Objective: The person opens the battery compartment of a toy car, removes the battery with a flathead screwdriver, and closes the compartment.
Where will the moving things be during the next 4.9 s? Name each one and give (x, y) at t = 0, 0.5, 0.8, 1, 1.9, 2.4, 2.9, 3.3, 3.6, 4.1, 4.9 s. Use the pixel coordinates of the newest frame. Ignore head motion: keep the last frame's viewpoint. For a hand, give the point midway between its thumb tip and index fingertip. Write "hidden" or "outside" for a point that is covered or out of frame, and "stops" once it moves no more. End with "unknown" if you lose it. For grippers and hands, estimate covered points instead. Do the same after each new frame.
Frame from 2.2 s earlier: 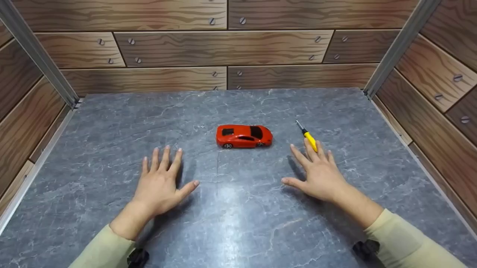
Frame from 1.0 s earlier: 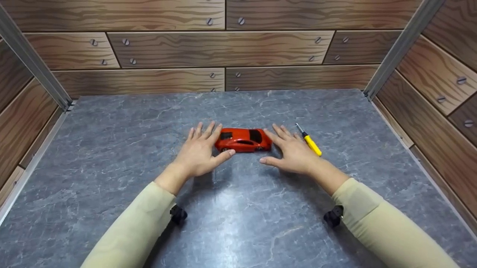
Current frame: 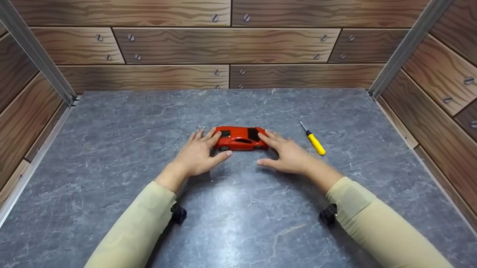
red toy car: (241, 138) (241, 144) (240, 150) (241, 153) (241, 163) (242, 169) stops
left hand: (233, 145) (233, 152) (233, 158) (232, 161) (232, 174) (233, 180) (233, 181) (227, 171) (220, 164) (222, 170) (226, 175)

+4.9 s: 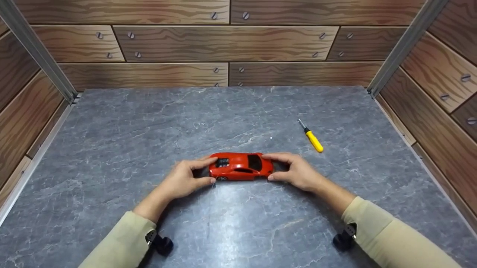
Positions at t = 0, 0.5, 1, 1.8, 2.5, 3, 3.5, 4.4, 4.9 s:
left hand: (225, 172) (225, 171) (225, 171) (223, 166) (222, 158) (222, 156) (223, 157) (225, 161) (225, 162)
right hand: (271, 169) (270, 169) (270, 169) (271, 168) (272, 163) stops

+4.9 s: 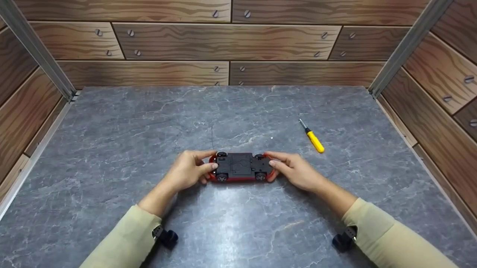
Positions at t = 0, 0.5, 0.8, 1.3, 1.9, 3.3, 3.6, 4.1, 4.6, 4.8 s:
left hand: (226, 162) (225, 162) (225, 163) (221, 163) (221, 169) (231, 197) (236, 203) (247, 213) (255, 216) (255, 216)
right hand: (272, 160) (272, 160) (272, 160) (279, 160) (275, 171) (268, 165) (265, 159) (258, 152) (252, 151) (252, 151)

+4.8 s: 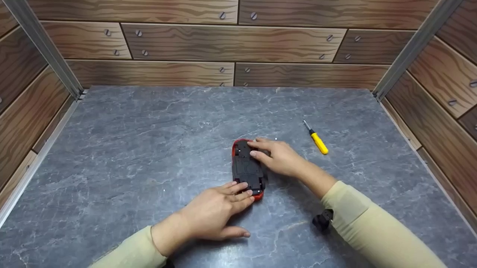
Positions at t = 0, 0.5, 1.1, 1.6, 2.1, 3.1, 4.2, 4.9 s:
left hand: (259, 216) (258, 194) (244, 163) (244, 166) stops
right hand: (256, 151) (257, 149) (261, 157) (261, 161) (259, 161) (259, 164) (259, 163) (261, 159)

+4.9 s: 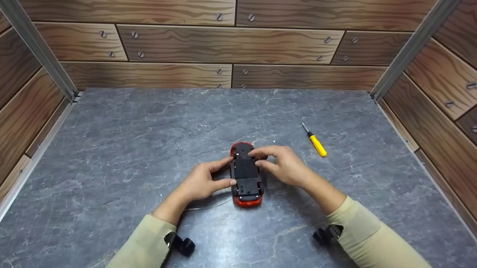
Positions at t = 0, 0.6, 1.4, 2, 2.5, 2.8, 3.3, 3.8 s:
black battery cover: (246, 168) (250, 157) (272, 148) (276, 153) (274, 152) stops
right hand: (259, 162) (265, 155) (288, 152) (291, 157) (290, 157) stops

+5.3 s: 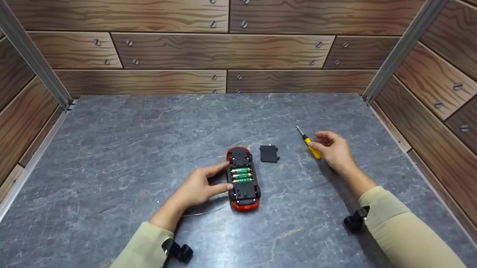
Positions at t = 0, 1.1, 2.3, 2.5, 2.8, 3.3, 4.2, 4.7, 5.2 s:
yellow-handled screwdriver: (309, 144) (308, 141) (307, 141) (310, 138) (313, 134) (301, 131) (279, 142) (272, 149) (270, 151)
right hand: (316, 142) (311, 147) (314, 145) (316, 143) (318, 137) (312, 133) (291, 140) (283, 148) (279, 151)

